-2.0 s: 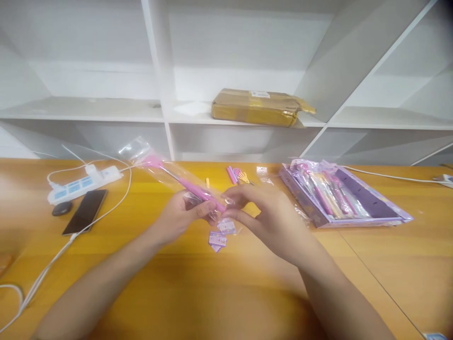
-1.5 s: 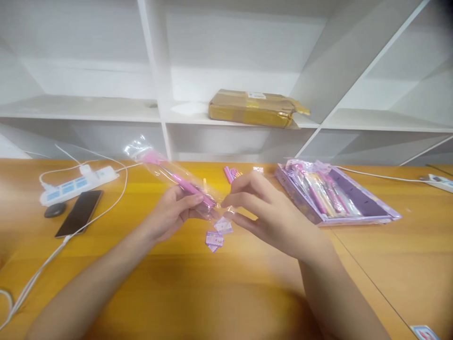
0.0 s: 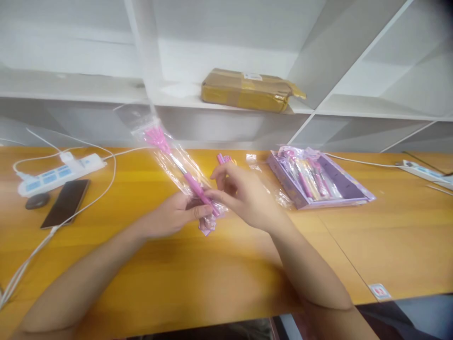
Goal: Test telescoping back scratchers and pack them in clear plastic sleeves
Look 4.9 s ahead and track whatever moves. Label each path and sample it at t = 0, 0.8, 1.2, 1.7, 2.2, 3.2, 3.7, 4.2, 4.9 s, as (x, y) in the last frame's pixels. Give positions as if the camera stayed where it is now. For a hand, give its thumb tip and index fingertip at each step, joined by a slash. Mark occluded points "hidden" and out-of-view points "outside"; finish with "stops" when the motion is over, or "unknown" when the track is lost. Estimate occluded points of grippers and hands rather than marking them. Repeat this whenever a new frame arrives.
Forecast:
pink back scratcher in clear plastic sleeve: (181, 170) (184, 227) (186, 228) (187, 224) (191, 226) (193, 223) (195, 224) (196, 224) (187, 243)
left hand: (214, 210)/(215, 217) (206, 258)/(205, 262) (206, 266)/(205, 265) (205, 262)/(202, 253) (206, 265)/(202, 256) (206, 255)/(205, 254) (203, 252)/(202, 249) (202, 253)/(203, 241) (172, 205)/(169, 198)
right hand: (206, 193)/(216, 187) (205, 272)/(213, 262) (200, 258)/(205, 276) (200, 256)/(209, 267) (201, 259)/(205, 272) (206, 256)/(214, 267) (208, 250)/(212, 263) (204, 259)/(200, 263) (209, 281)/(212, 283)

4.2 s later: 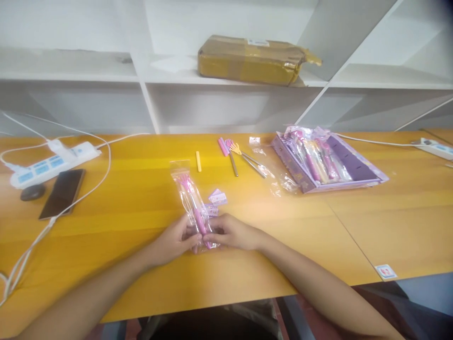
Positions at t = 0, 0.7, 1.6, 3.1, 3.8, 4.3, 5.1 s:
pink back scratcher in clear plastic sleeve: (195, 208) (187, 227) (197, 255) (204, 279) (207, 285) stops
small purple label card: (217, 197) (217, 197) (217, 197) (215, 199) (220, 202) (214, 206) (205, 217)
left hand: (203, 236)/(203, 225) (169, 190)/(166, 183) (176, 195)/(174, 211) (193, 222)/(201, 214) (200, 237)/(208, 218) (192, 226)/(209, 215) (181, 213)/(205, 214)
right hand: (204, 242)/(200, 245) (210, 262)/(213, 263) (203, 238)/(203, 229) (219, 207)/(213, 202) (225, 202)/(227, 200) (220, 206)/(222, 203) (212, 217)/(208, 212)

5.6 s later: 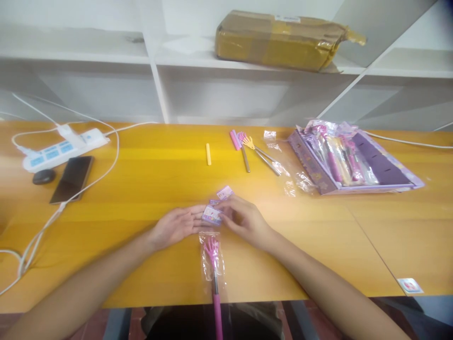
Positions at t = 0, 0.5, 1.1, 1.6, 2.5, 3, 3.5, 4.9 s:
pink back scratcher in clear plastic sleeve: (215, 281) (215, 281) (215, 281) (215, 282) (216, 284) (218, 278) (212, 275) (209, 275)
small purple label card: (212, 215) (211, 221) (209, 226) (210, 226) (211, 229) (213, 222) stops
left hand: (191, 207)/(217, 210) (192, 208)/(216, 206) (193, 208)/(217, 205) (195, 209)/(217, 206) (201, 225)/(219, 205) (214, 241)/(218, 211) (212, 230)/(218, 225) (213, 230)/(217, 223)
right hand: (222, 215)/(215, 210) (221, 219)/(213, 216) (221, 222)/(211, 218) (218, 223)/(211, 220) (217, 217)/(215, 202) (224, 211)/(215, 204) (225, 214)/(214, 212) (220, 227)/(211, 220)

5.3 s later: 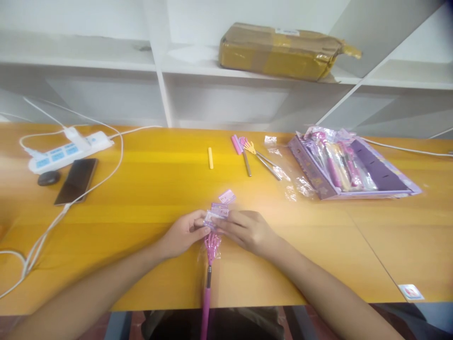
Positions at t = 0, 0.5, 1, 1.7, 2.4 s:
left hand: (213, 228)/(216, 222) (208, 220)/(209, 220) (214, 226)/(209, 224) (209, 224)/(212, 220) (210, 224)/(214, 220)
right hand: (221, 230)/(214, 222) (223, 232)/(214, 225) (220, 234)/(213, 230) (223, 232)/(219, 230) (224, 231)/(214, 229)

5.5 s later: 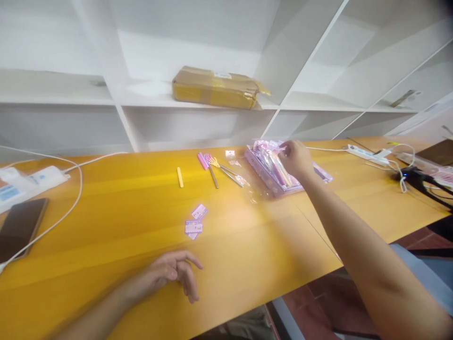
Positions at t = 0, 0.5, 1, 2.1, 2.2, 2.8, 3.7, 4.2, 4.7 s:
yellow hand-shaped scratcher with metal shaft: (226, 172) (226, 172) hidden (241, 156) (235, 153) (236, 149) (250, 162) (253, 160) (240, 150)
yellow handle grip: (180, 178) (180, 178) (180, 178) (179, 177) (178, 178) (156, 170) (175, 195) (167, 185) (166, 176)
left hand: (180, 276)/(200, 271) (187, 288)/(185, 278) (184, 280)/(181, 279) (179, 184)/(178, 181) (174, 181)/(175, 182) (144, 181)/(141, 192) (148, 205)/(154, 211) (146, 194)/(150, 199) (147, 187)/(150, 192)
right hand: (281, 154)/(279, 149) (231, 165)/(230, 167) unknown

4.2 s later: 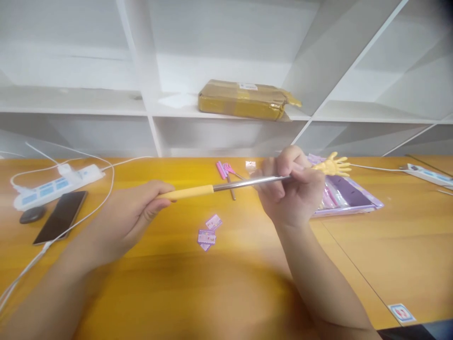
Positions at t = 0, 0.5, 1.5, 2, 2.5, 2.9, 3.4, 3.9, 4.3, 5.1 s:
yellow hand-shaped scratcher with metal shaft: (277, 178) (263, 165) (255, 170) (247, 171) (256, 174) (244, 179) (244, 178) (242, 180) (242, 185) (238, 193)
yellow handle grip: (185, 193) (185, 183) (175, 180) (172, 180) (185, 186) (186, 188) (187, 189) (187, 188) (193, 194) (196, 201)
left hand: (166, 199)/(169, 203) (168, 192)/(169, 196) (157, 186)/(161, 188) (156, 187)/(159, 183) (166, 194)/(170, 187) (168, 195)/(173, 193) (172, 198)/(175, 195) (171, 194)/(172, 192) (180, 201)/(180, 198) (180, 210)/(182, 205)
right hand: (292, 160)/(286, 179) (271, 150)/(259, 158) (297, 142)/(297, 150) (293, 151)/(291, 156) (293, 147)/(290, 159) (269, 157)/(265, 168) (266, 158)/(257, 163) (261, 159)/(253, 162) (257, 164)/(250, 168) (248, 178)/(243, 184)

